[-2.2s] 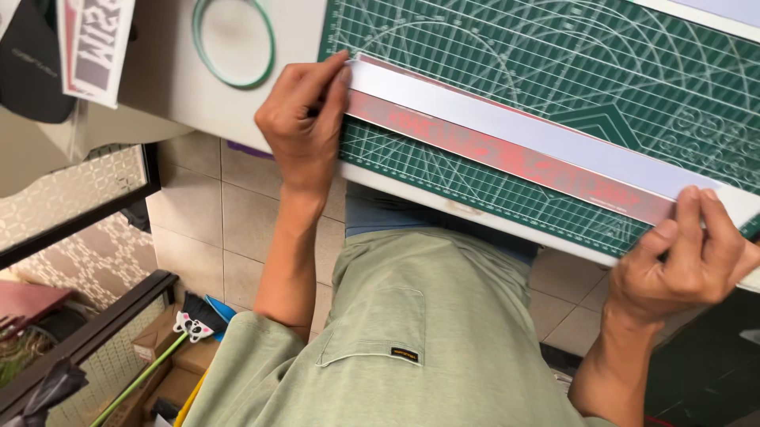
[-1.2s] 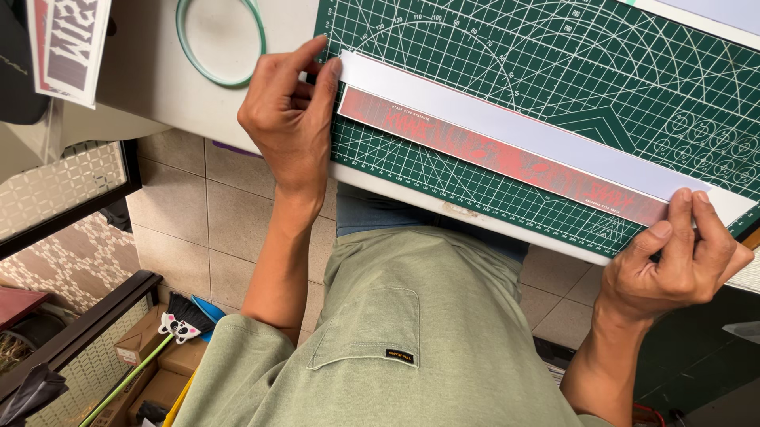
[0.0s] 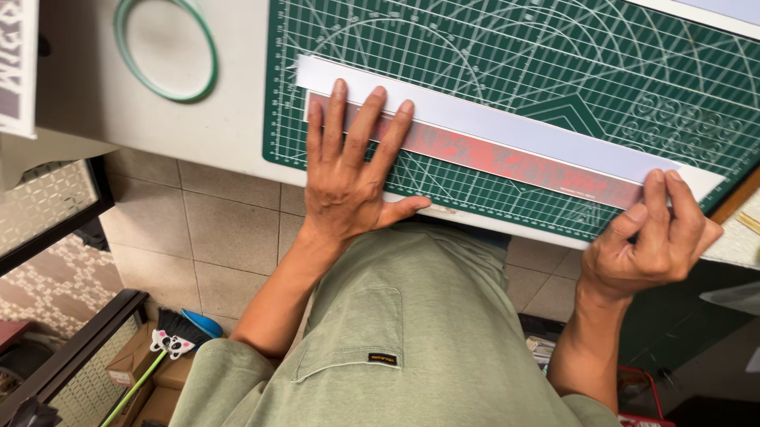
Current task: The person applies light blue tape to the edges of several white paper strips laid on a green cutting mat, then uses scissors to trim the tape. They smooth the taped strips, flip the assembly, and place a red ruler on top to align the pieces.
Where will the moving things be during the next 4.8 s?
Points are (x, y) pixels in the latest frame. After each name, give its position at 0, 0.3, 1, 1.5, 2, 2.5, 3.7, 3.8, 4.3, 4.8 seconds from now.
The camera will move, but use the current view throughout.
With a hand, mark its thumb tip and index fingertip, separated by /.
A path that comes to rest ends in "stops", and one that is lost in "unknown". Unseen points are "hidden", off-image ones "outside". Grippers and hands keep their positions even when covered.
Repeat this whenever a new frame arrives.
long white paper strip: (489, 121) (486, 129) (474, 126) (504, 122) (470, 127) (472, 127) (498, 123) (498, 122) (486, 131) (484, 130)
left hand: (435, 204)/(411, 108) (427, 204)/(398, 114) (420, 208)/(397, 114) (440, 196)/(412, 103) (420, 208)/(395, 114) (417, 206)/(392, 112) (437, 201)/(414, 107) (438, 200)/(415, 107) (423, 206)/(398, 113) (425, 204)/(398, 114)
right hand: (643, 202)/(651, 171) (638, 208)/(658, 175) (636, 213)/(651, 185) (646, 208)/(655, 175) (633, 213)/(648, 191) (633, 211)/(646, 187) (644, 208)/(648, 177) (647, 206)/(648, 176) (637, 214)/(651, 186) (635, 216)/(651, 188)

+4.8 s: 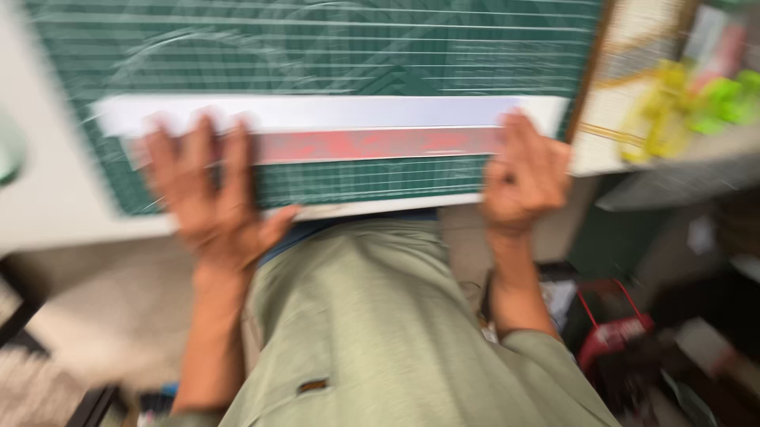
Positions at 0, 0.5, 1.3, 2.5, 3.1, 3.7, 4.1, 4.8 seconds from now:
left hand: (301, 205)/(242, 123) (316, 198)/(254, 111) (302, 206)/(244, 123) (313, 198)/(250, 111) (310, 204)/(251, 116) (314, 201)/(250, 112) (283, 223)/(266, 170) (221, 212)/(195, 192)
right hand: (504, 148)/(508, 118) (509, 138)/(503, 106) (499, 151)/(508, 119) (509, 139)/(504, 107) (511, 141)/(507, 107) (515, 144)/(512, 109) (519, 150)/(520, 119) (455, 206)/(450, 185)

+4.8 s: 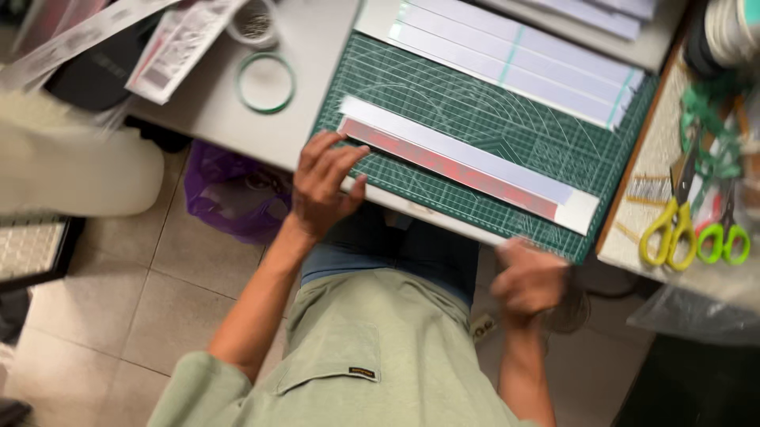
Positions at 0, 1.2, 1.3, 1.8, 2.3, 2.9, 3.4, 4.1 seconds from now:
left hand: (365, 171)/(364, 150) (369, 242)/(362, 206) (370, 242)/(363, 205) (384, 233)/(379, 197) (373, 230)/(369, 203) (357, 244)/(362, 219) (356, 221)/(361, 199) (378, 264)/(381, 254)
right hand: (508, 245)/(506, 234) (424, 275)/(438, 241) (424, 273)/(438, 240) (434, 261)/(444, 230) (424, 255)/(430, 225) (412, 253)/(421, 224) (415, 260)/(423, 236) (432, 255)/(440, 235)

